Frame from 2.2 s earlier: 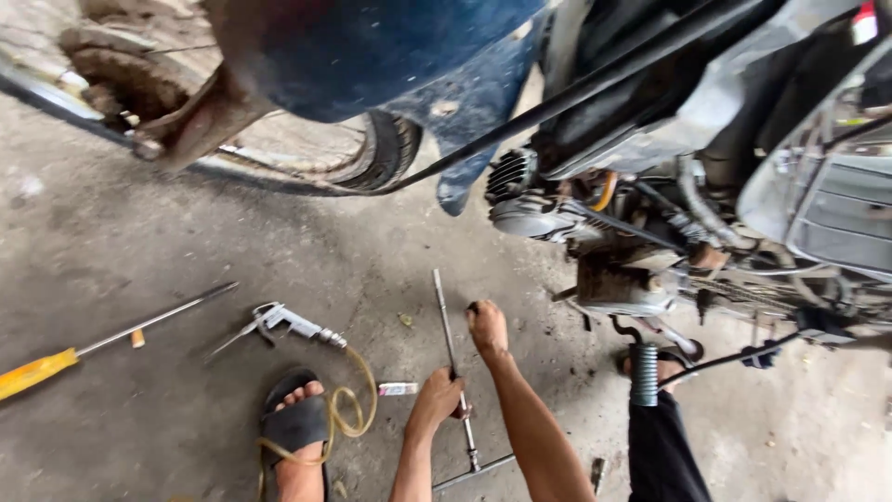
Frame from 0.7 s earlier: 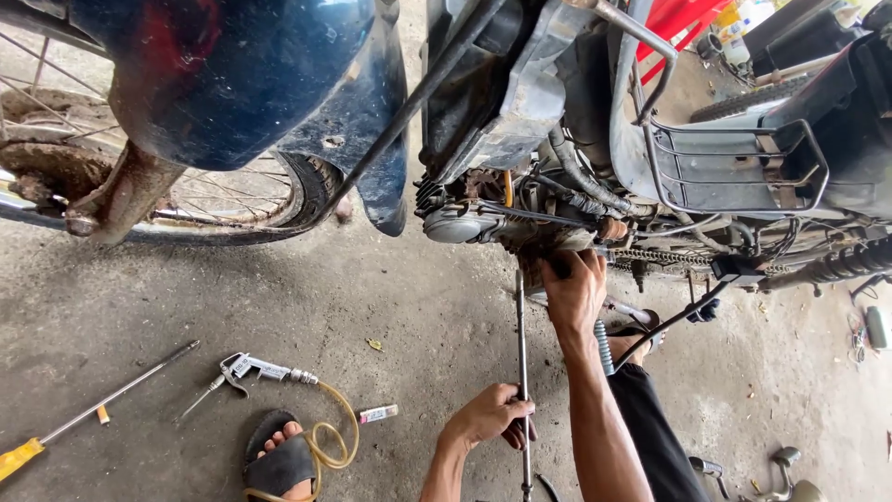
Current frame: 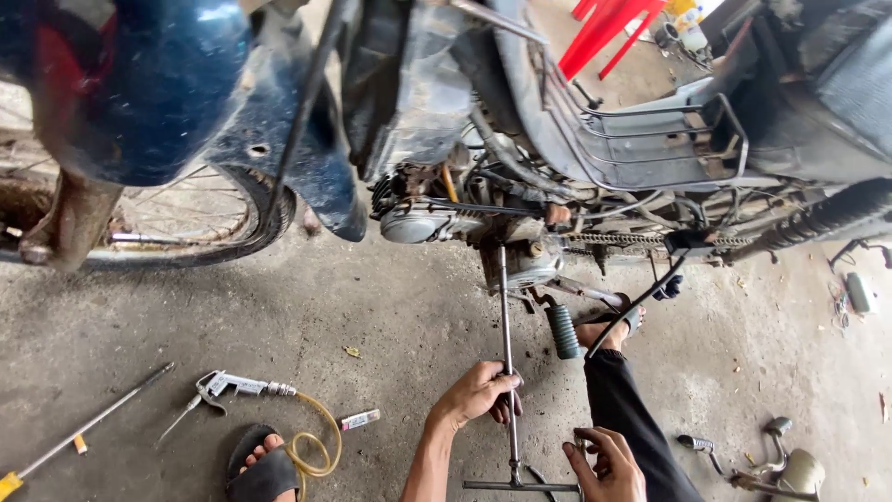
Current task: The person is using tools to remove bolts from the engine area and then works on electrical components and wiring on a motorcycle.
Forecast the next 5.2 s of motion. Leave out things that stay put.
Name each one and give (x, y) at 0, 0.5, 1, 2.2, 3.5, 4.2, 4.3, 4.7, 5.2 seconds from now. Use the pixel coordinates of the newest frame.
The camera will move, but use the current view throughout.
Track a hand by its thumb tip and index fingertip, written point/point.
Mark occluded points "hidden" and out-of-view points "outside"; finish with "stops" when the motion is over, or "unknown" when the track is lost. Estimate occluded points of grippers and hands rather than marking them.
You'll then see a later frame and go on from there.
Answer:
metal T-handle socket wrench: (509, 370) (505, 372) (502, 366) (518, 374) (519, 373) (525, 368) (525, 365) (466, 398) (347, 358)
left hand: (519, 384)/(509, 395) (527, 378)/(522, 381) (531, 383)/(520, 391) (531, 396)/(538, 396) (533, 382)/(535, 387) (540, 376)/(540, 381) (539, 376)/(541, 380) (477, 396)/(481, 404) (361, 365)/(356, 368)
right hand: (567, 447)/(576, 433) (495, 343)/(509, 342) (500, 330)/(506, 339) outside/(633, 473) (558, 468)/(520, 485) (551, 452)/(545, 496) (551, 448)/(544, 495) (498, 468)/(494, 461) (502, 445)/(503, 430)

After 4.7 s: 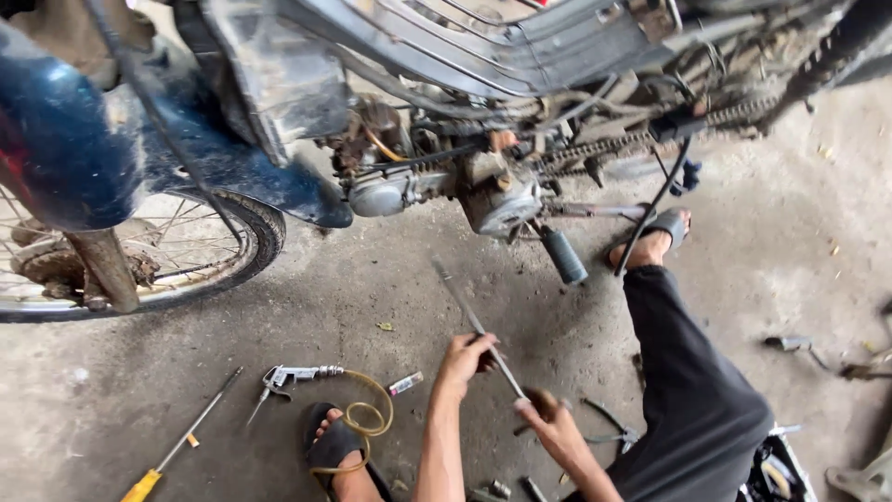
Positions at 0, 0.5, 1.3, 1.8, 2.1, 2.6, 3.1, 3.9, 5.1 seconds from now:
metal T-handle socket wrench: (488, 346) (378, 336) (378, 336) (378, 336) (378, 336) (378, 336) (378, 336) hidden hidden
silver air blow gun with yellow hose: (288, 375) (288, 375) (225, 398) hidden hidden hidden hidden hidden hidden
black ignition module box with wires: (677, 123) (677, 123) (677, 123) (677, 123) (677, 123) (677, 123) (677, 123) (747, 65) (713, 71)
black rubber hose: (655, 204) (655, 204) (655, 204) (655, 204) (655, 204) (665, 212) (677, 162) (734, 163) (734, 163)
left hand: (490, 340)/(496, 347) (390, 339)/(389, 343) (245, 417)/(240, 424) (348, 373)/(354, 331) (541, 317)/(546, 307) (608, 166)/(668, 182) (678, 141)/(663, 116) (722, 92)/(724, 61) (710, 96)/(692, 68)
right hand: (526, 403)/(526, 397) (524, 381)/(530, 368) (522, 385)/(527, 385) (533, 341)/(506, 342) (653, 308)/(565, 279) (697, 243)/(687, 235) (691, 158)/(669, 161) (761, 84)/(781, 46) (759, 77)/(748, 74)

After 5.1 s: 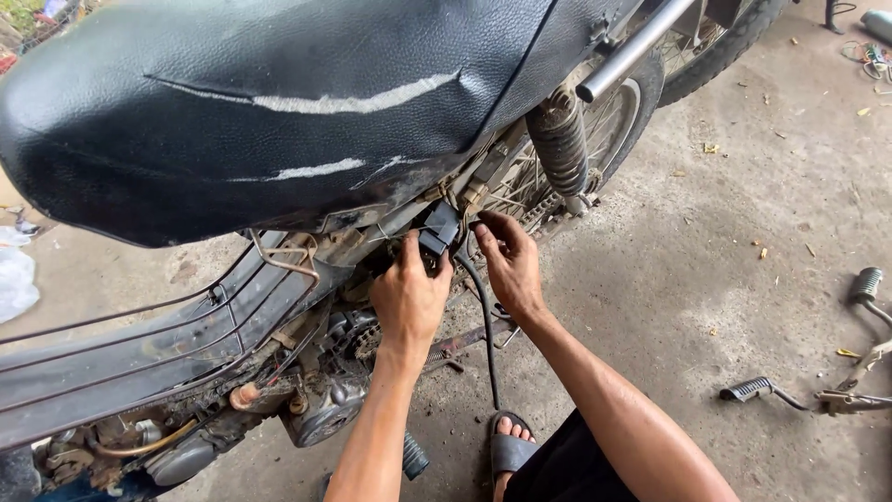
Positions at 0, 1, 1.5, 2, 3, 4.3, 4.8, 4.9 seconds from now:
black ignition module box with wires: (440, 229) (467, 239) (460, 240) (461, 255) (471, 255) (444, 225) (449, 225) (452, 230)
left hand: (445, 255)/(418, 233) (469, 255)/(447, 229) (443, 260)/(430, 233) (447, 268)/(443, 238) (461, 276)/(451, 237) (447, 247)/(417, 222) (450, 251)/(428, 218) (452, 263)/(426, 231)
right hand: (480, 224)/(481, 213) (491, 239)/(487, 233) (478, 243)/(481, 232) (450, 285)/(454, 225) (448, 285)/(451, 231) (471, 230)/(481, 198) (467, 235)/(482, 201) (469, 233)/(478, 205)

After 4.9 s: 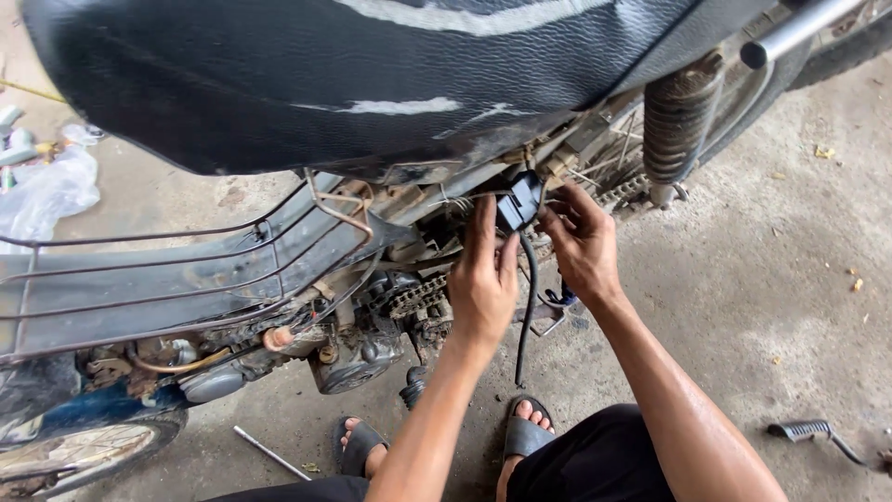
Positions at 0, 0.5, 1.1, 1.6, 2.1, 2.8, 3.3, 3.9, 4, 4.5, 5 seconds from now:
black ignition module box with wires: (519, 204) (518, 205) (509, 206) (497, 218) (489, 215) (499, 211) (511, 198) (509, 197) (510, 195) (502, 200) (507, 194)
left hand: (514, 241)/(493, 200) (467, 237)/(444, 221) (467, 232)/(461, 240) (471, 233)/(463, 249) (475, 238)/(463, 247) (477, 232)/(464, 218) (477, 231)/(469, 216) (503, 228)/(489, 221) (505, 224)/(488, 215) (514, 232)/(477, 209) (493, 232)/(462, 199)
right hand: (538, 210)/(553, 179) (525, 221)/(532, 193) (517, 240)/(526, 196) (512, 229)/(521, 214) (515, 223)/(524, 206) (523, 198)/(541, 182) (519, 197)/(532, 177) (514, 204)/(531, 181) (519, 204)/(530, 188) (508, 216)/(525, 187) (521, 199)/(530, 190)

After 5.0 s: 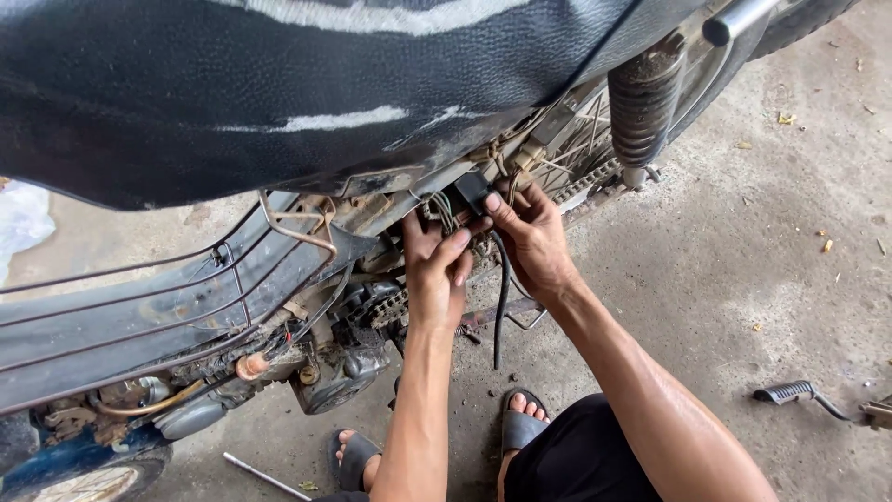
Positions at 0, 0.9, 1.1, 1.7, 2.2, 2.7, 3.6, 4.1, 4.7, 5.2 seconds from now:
black ignition module box with wires: (474, 192) (477, 181) (477, 189) (478, 182) (475, 182) (471, 188) (459, 176) (453, 178) (455, 178) (469, 178)
left hand: (463, 233)/(428, 201) (445, 232)/(436, 221) (458, 224)/(437, 204) (472, 218)/(455, 218) (472, 219)/(452, 219) (417, 235)/(400, 192) (411, 238)/(388, 182) (414, 239)/(391, 178) (432, 238)/(398, 184) (441, 233)/(397, 185)
right hand: (489, 196)/(497, 186) (498, 196)/(526, 183) (491, 225)/(500, 235) (489, 235)/(480, 197) (483, 210)/(475, 200) (467, 198)/(466, 224) (458, 200)/(458, 190) (466, 182)/(446, 186) (464, 187)/(436, 201) (471, 171)/(445, 201)

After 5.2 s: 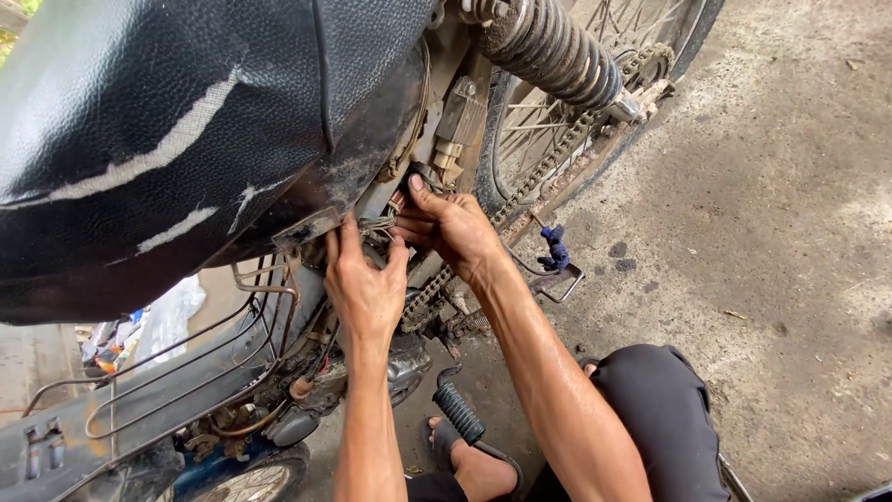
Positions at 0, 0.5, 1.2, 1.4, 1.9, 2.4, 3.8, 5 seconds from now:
black rubber hose: (525, 273) (525, 273) (525, 273) (525, 273) (525, 273) (525, 273) (525, 273) (505, 275)
left hand: (395, 240)/(348, 210) (402, 221)/(355, 210) (420, 207)/(354, 203) (423, 186)/(353, 200) (415, 177)/(362, 195) (429, 171)/(368, 199) (409, 263)/(392, 224) (455, 293)/(447, 260)
right hand: (411, 174)/(404, 207) (420, 179)/(414, 201) (420, 170)/(411, 205) (432, 198)/(427, 226) (418, 178)/(447, 160) (439, 190)/(452, 193) (473, 218)/(485, 199) (493, 254)/(501, 219)

